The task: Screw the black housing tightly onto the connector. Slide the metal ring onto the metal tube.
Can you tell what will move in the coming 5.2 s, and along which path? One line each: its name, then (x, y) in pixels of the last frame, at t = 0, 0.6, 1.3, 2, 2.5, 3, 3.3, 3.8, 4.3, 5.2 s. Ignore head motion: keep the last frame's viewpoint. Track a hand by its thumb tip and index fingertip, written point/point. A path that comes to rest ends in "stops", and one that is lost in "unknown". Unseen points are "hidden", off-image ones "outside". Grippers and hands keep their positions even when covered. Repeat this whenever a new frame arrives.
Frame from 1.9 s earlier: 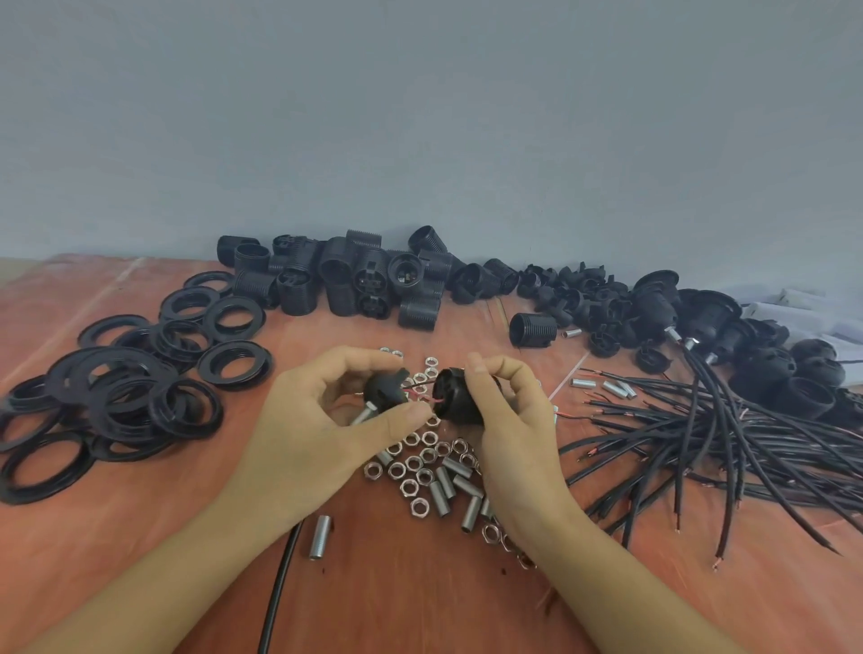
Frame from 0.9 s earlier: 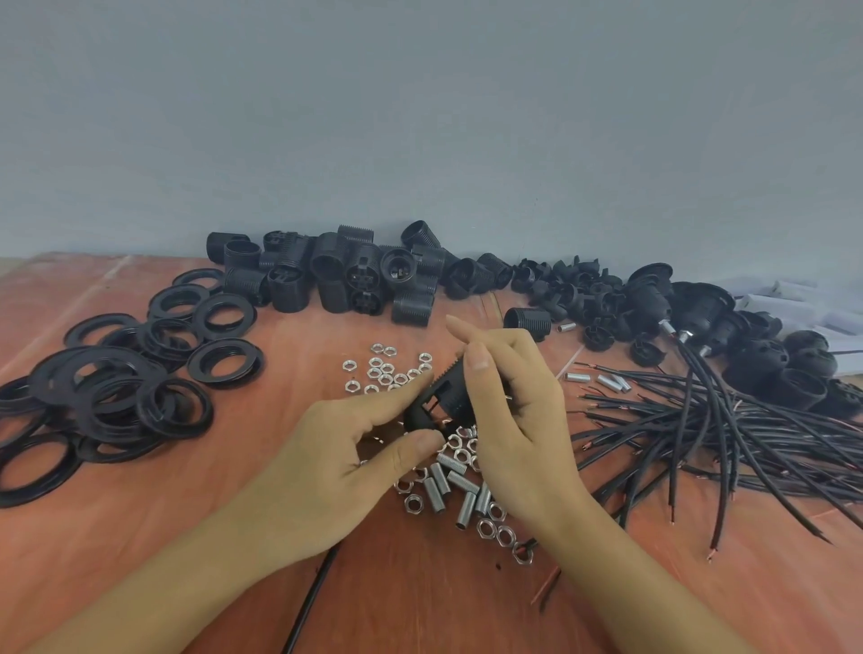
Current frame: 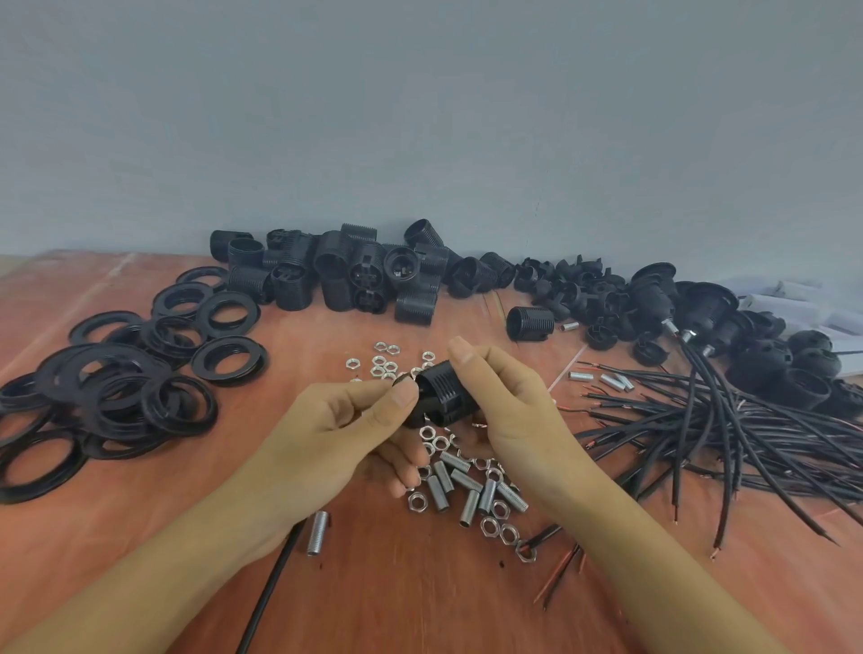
black threaded socket housing: (445, 392) (445, 408) (378, 339) (269, 291) (388, 352) (411, 390) (405, 407) (421, 386) (386, 355) (495, 317)
black socket cap with metal stem: (409, 402) (408, 408) (344, 376) (247, 337) (354, 387) (372, 406) (361, 420) (379, 393) (350, 370) (477, 348)
black two-wire cable: (274, 580) (258, 593) (251, 576) (184, 546) (217, 582) (209, 587) (214, 583) (183, 610) (192, 587) (406, 529)
black plastic shade ring: (228, 360) (228, 360) (228, 360) (343, 352) (449, 345) (434, 376) (431, 401) (455, 384) (414, 345) (508, 293)
left hand: (410, 391)/(447, 408) (424, 411)/(438, 397) (345, 310)/(368, 360) (232, 278)/(300, 354) (353, 351)/(384, 378) (383, 384)/(400, 382) (393, 372)/(386, 428) (408, 421)/(408, 361) (385, 382)/(371, 339) (385, 401)/(406, 363)
right hand: (451, 345)/(439, 381) (439, 352)/(437, 396) (441, 293)/(402, 315) (293, 357)/(290, 354) (464, 320)/(441, 359) (446, 392)/(423, 351) (439, 429)/(426, 372) (500, 335)/(482, 423) (456, 349)/(432, 425) (504, 303)/(462, 319)

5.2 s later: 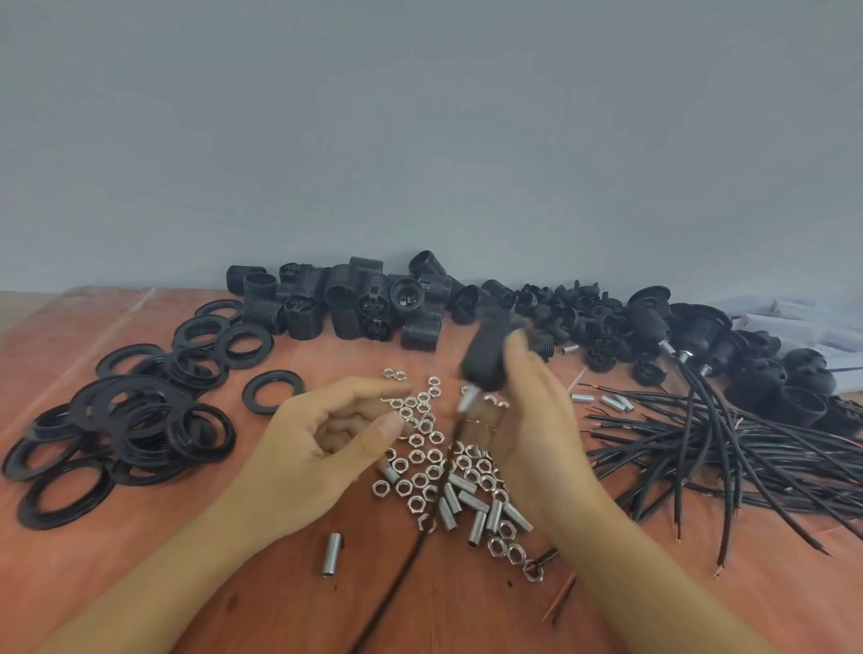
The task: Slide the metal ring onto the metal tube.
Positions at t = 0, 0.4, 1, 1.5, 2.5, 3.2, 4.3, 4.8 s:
black threaded socket housing: (494, 345) (631, 254) (667, 297) stops
black socket cap with metal stem: (479, 373) (652, 271) (673, 316) stops
black two-wire cable: (417, 546) (682, 435) (680, 422) stops
black plastic shade ring: (504, 324) (621, 246) (664, 286) stops
left hand: (395, 424)/(413, 388) (407, 464)/(412, 441) (363, 433)/(376, 408) (377, 430)/(375, 431) (437, 449)/(444, 425) (437, 451)/(438, 434) unknown
right hand: (503, 331)/(465, 346) (620, 265)/(640, 258) (476, 393)/(472, 376) (445, 477)/(437, 461) (463, 447)/(459, 424) (452, 451)/(445, 430) (455, 427)/(461, 484) (440, 421)/(430, 458)

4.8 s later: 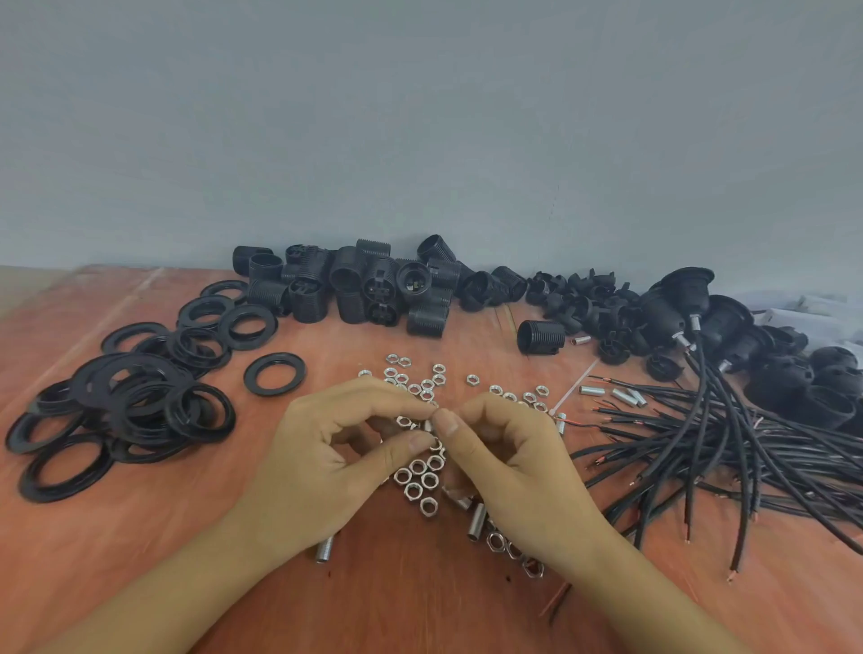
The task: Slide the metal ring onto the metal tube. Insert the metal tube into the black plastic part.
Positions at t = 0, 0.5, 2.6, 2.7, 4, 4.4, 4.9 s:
silver hex nut: (427, 425) (425, 422) hidden (414, 419) (379, 382) (398, 392) (418, 414)
threaded metal tube: (436, 426) (440, 426) (423, 418) (426, 423) (382, 380) (404, 391) (422, 414)
black domed plastic cap: hidden hidden hidden hidden hidden (469, 354) (442, 412)
right hand: (440, 410)/(430, 448) (449, 399)/(438, 461) (423, 421)/(419, 438) (440, 407)/(428, 460) (568, 287)/(583, 281) (461, 378)/(477, 323) (441, 450)/(433, 387)

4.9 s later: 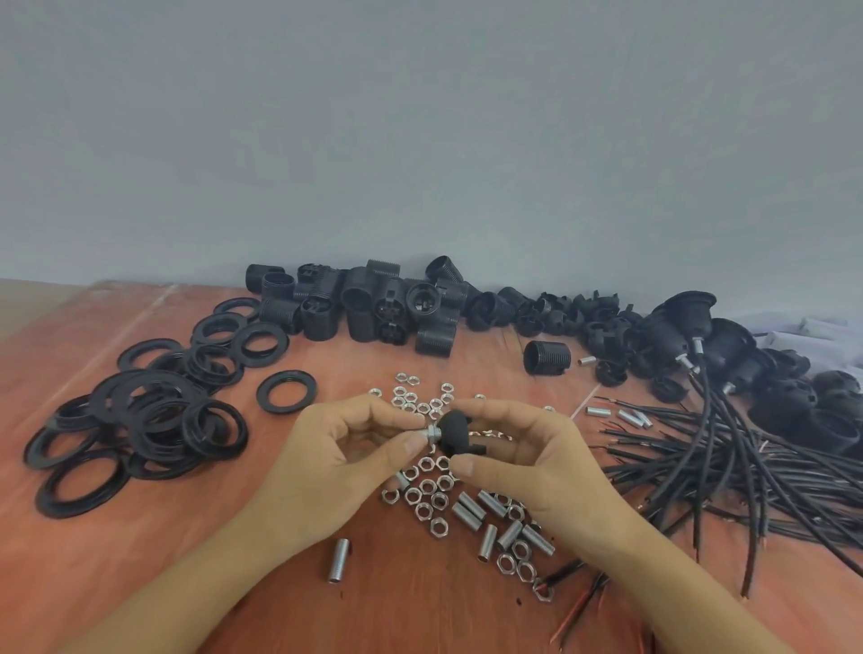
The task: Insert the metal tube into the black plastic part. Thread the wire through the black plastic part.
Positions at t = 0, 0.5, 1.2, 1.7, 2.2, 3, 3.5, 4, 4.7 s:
silver hex nut: (431, 434) (431, 441) (421, 417) (421, 422) (426, 437) (435, 448) (406, 415) (382, 386) (403, 410)
threaded metal tube: (436, 434) (434, 441) (417, 418) (418, 422) (422, 437) (431, 448) hidden hidden hidden
black domed plastic cap: (454, 433) (454, 441) (441, 416) (443, 422) (444, 439) (456, 451) (426, 410) (401, 375) (425, 407)
black cable with red and black leads: hidden hidden hidden hidden hidden hidden (613, 464) (559, 417) (508, 439)
left hand: (420, 445)/(427, 434) (422, 445)/(424, 439) (413, 426)/(422, 414) (410, 435)/(422, 422) (424, 439)/(429, 420) (427, 451)/(434, 444) unknown
right hand: (454, 470)/(445, 408) (449, 478)/(448, 417) (454, 432)/(465, 381) (457, 435)/(438, 398) (451, 432)/(454, 395) (452, 439)/(477, 492) (581, 488)/(566, 472) (514, 396)/(491, 373) (474, 427)/(464, 415)

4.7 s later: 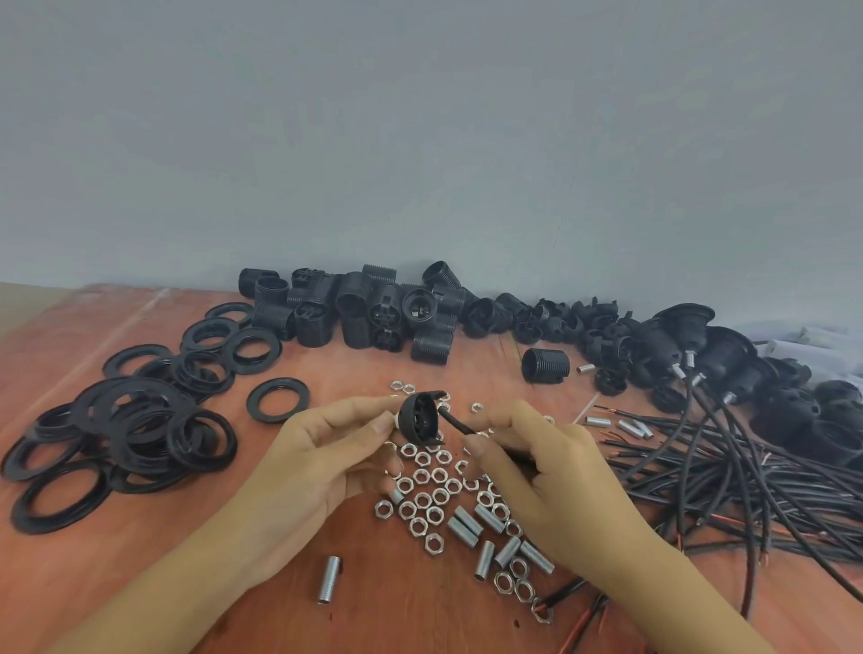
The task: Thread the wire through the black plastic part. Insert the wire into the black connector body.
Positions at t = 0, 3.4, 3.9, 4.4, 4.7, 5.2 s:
silver hex nut: (396, 421) hidden hidden hidden (446, 501) hidden
black domed plastic cap: (419, 418) hidden hidden hidden (461, 482) (450, 468)
black cable with red and black leads: (506, 452) hidden hidden hidden (489, 444) (474, 444)

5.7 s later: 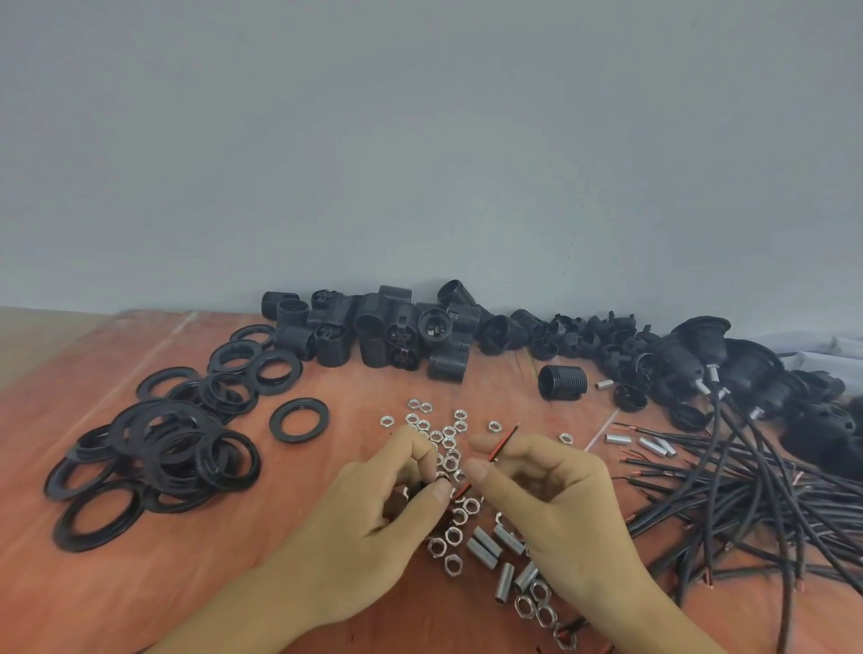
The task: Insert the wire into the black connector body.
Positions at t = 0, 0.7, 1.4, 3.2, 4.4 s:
black domed plastic cap: (434, 516) (423, 498) (393, 514) (350, 468) (336, 459)
black cable with red and black leads: (461, 491) (450, 482) (440, 471) (368, 451) (353, 447)
black socket body with metal contacts: (434, 324) (434, 324) (434, 324) (478, 466) (455, 425)
left hand: (450, 487)/(436, 488) (438, 447)/(431, 480) (453, 478)/(447, 513) (417, 448)/(420, 456) (412, 430)/(409, 442)
right hand: (467, 473)/(459, 449) (469, 473)/(471, 490) (459, 453)/(439, 470) (457, 495)/(457, 430) (427, 433)/(468, 373)

